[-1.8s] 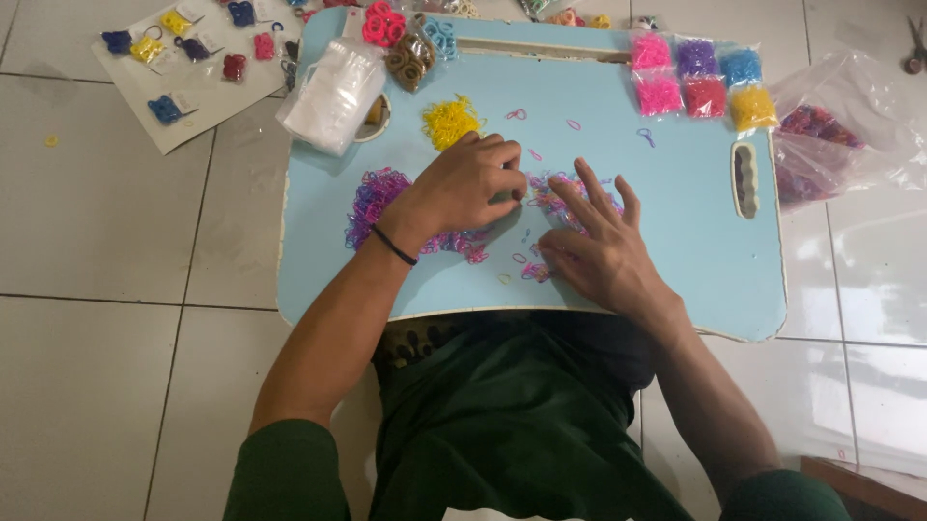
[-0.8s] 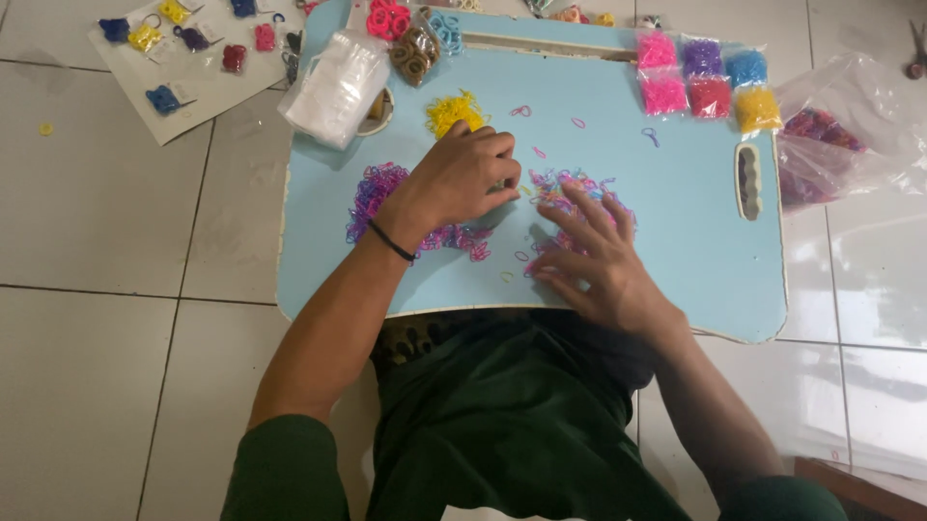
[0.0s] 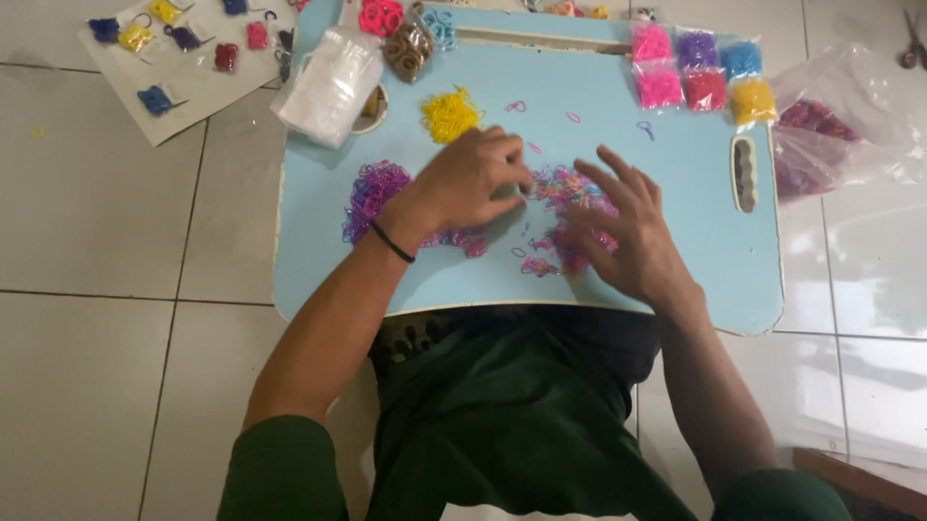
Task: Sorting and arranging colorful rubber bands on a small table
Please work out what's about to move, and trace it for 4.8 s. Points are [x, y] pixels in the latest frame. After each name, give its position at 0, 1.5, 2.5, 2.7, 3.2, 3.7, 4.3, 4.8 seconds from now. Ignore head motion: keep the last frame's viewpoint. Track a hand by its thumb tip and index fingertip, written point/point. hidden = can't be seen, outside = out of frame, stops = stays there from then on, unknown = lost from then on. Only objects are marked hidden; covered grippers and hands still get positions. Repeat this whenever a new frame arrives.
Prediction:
left hand: [517, 199]/[519, 194] [541, 261]/[540, 243] [569, 228]/[563, 224] [564, 227]/[562, 224] [537, 216]/[518, 212] [521, 197]/[522, 188] [512, 186]/[514, 176] [522, 194]/[516, 190]
right hand: [570, 233]/[564, 220] [559, 255]/[561, 247] [570, 224]/[568, 219] [571, 220]/[569, 218] [539, 203]/[549, 201] [583, 148]/[593, 145] [581, 176]/[577, 162] [572, 186]/[565, 171]

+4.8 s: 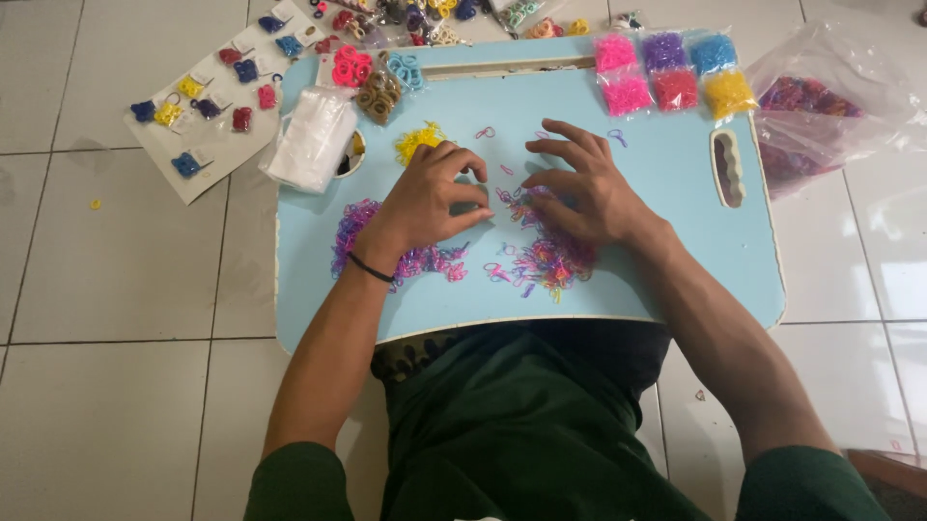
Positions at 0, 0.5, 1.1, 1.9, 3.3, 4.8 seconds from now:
left hand: [489, 213]/[483, 210] [480, 200]/[501, 201] [483, 194]/[510, 183] [479, 196]/[513, 199] [481, 202]/[510, 209] [471, 195]/[509, 193]
right hand: [533, 200]/[525, 187] [549, 195]/[523, 177] [553, 193]/[520, 162] [558, 194]/[528, 177] [563, 199]/[538, 194] [545, 211]/[522, 206]

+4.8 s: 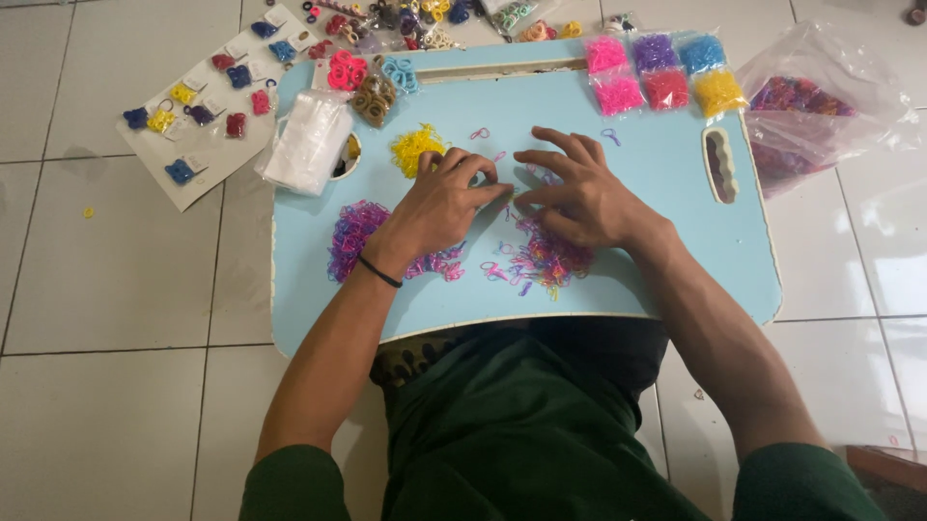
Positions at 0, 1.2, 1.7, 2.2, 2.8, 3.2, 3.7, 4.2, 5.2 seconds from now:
left hand: [468, 196]/[506, 194] [459, 200]/[493, 215] [451, 181]/[485, 190] [461, 196]/[466, 190] [465, 178]/[470, 174] [468, 176]/[475, 169] [509, 191]/[513, 182] [486, 207]/[502, 217] [504, 224]/[508, 214]
right hand: [542, 210]/[519, 206] [544, 210]/[509, 202] [555, 188]/[533, 180] [554, 180]/[537, 176] [556, 180]/[537, 176] [546, 183]/[535, 178] [526, 192]/[524, 187] [544, 201]/[550, 200] [523, 220]/[520, 216]

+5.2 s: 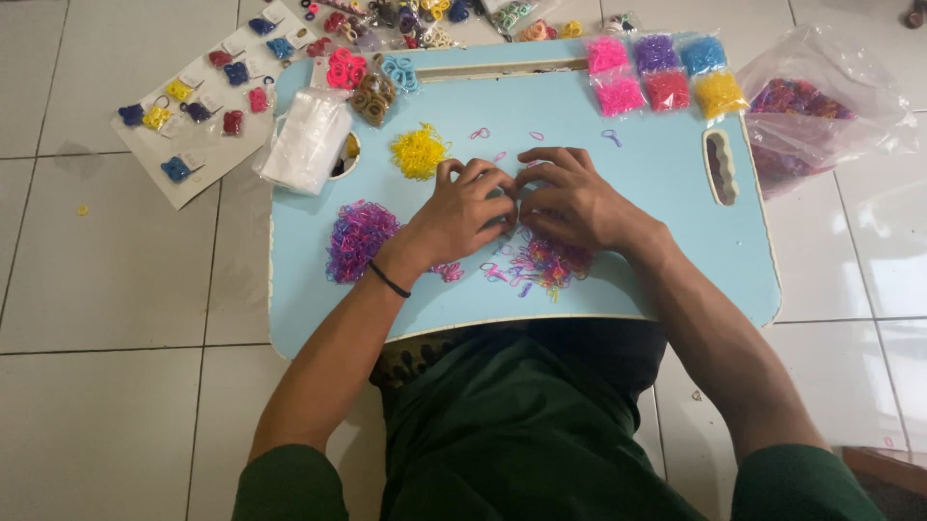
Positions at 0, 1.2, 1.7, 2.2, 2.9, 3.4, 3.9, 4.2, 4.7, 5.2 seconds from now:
left hand: [503, 226]/[508, 216] [483, 217]/[488, 220] [473, 211]/[488, 218] [472, 205]/[486, 196] [485, 206]/[496, 198] [472, 200]/[485, 196] [430, 152]/[455, 142] [436, 152]/[457, 140] [479, 198]/[496, 188] [462, 185]/[508, 165]
right hand: [523, 221]/[520, 218] [527, 217]/[519, 213] [530, 215]/[520, 213] [532, 214]/[522, 211] [545, 190]/[533, 184] [545, 200]/[520, 186] [528, 225]/[510, 209] [564, 168]/[553, 156] [549, 194]/[525, 172] [562, 171]/[543, 159]

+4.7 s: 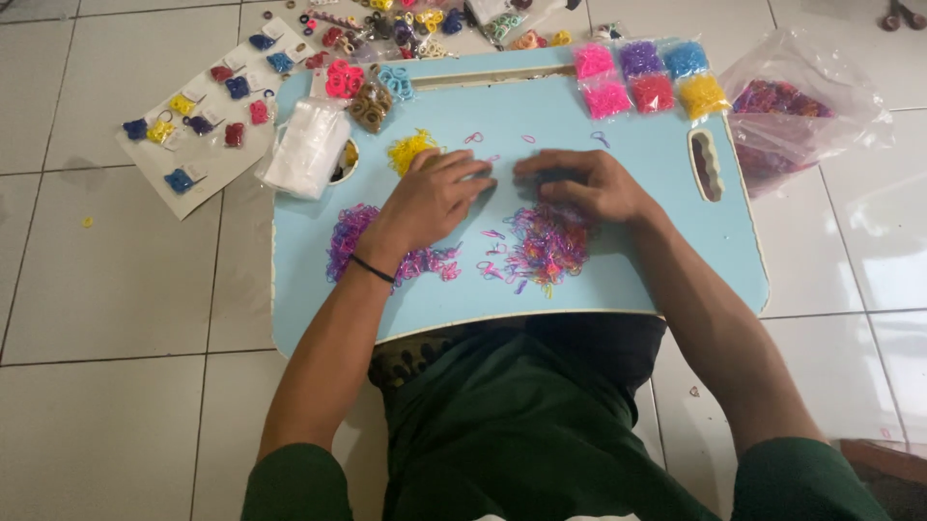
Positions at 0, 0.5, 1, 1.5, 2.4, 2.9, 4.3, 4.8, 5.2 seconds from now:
small bunch of yellow rubber bands: [451, 189] [450, 189] [449, 189] [432, 163] hidden hidden hidden hidden hidden
left hand: [475, 196]/[492, 186] [459, 184]/[503, 164] [466, 206]/[474, 202] [451, 189]/[453, 185] [436, 157]/[443, 134] [413, 175]/[435, 125] [438, 151]/[450, 124] [463, 134]/[476, 105] [532, 156]/[513, 129]
right hand: [542, 190]/[519, 169] [554, 167]/[536, 156] [561, 156]/[545, 152] [564, 153]/[546, 150] [561, 157]/[545, 152] [563, 161]/[545, 153] [527, 177]/[516, 142] [580, 127]/[551, 138] [651, 87]/[615, 108]

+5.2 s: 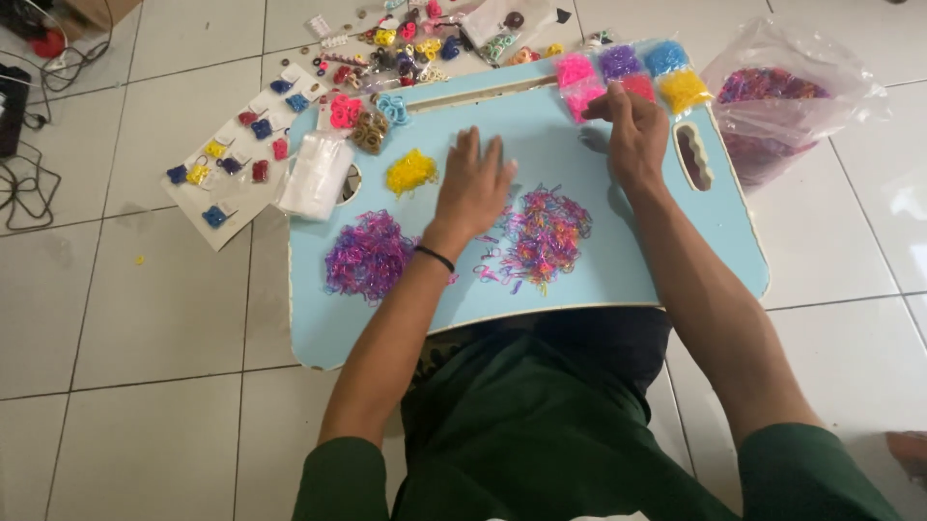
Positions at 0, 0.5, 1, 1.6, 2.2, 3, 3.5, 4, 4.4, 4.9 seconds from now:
pile of mixed-color rubber bands: [543, 236] [548, 240] [551, 246] [548, 234] [537, 230] [541, 224] [551, 224] [556, 220] [542, 230] [525, 231]
left hand: [514, 160]/[497, 138] [561, 166]/[565, 144] [557, 220]/[568, 207] [589, 244]/[590, 205] [518, 204]/[525, 177] [619, 215]/[630, 179] [564, 248]/[540, 188] [582, 218]/[573, 192] [503, 189]/[500, 165] [445, 146]/[443, 110]
right hand: [614, 85]/[586, 108] [623, 82]/[593, 105] [637, 79]/[600, 100] [621, 84]/[591, 109] [617, 87]/[589, 110] [666, 67]/[622, 83] [658, 69]/[619, 83] [650, 72]/[616, 89] [598, 118]/[585, 129] [502, 275]/[519, 181]

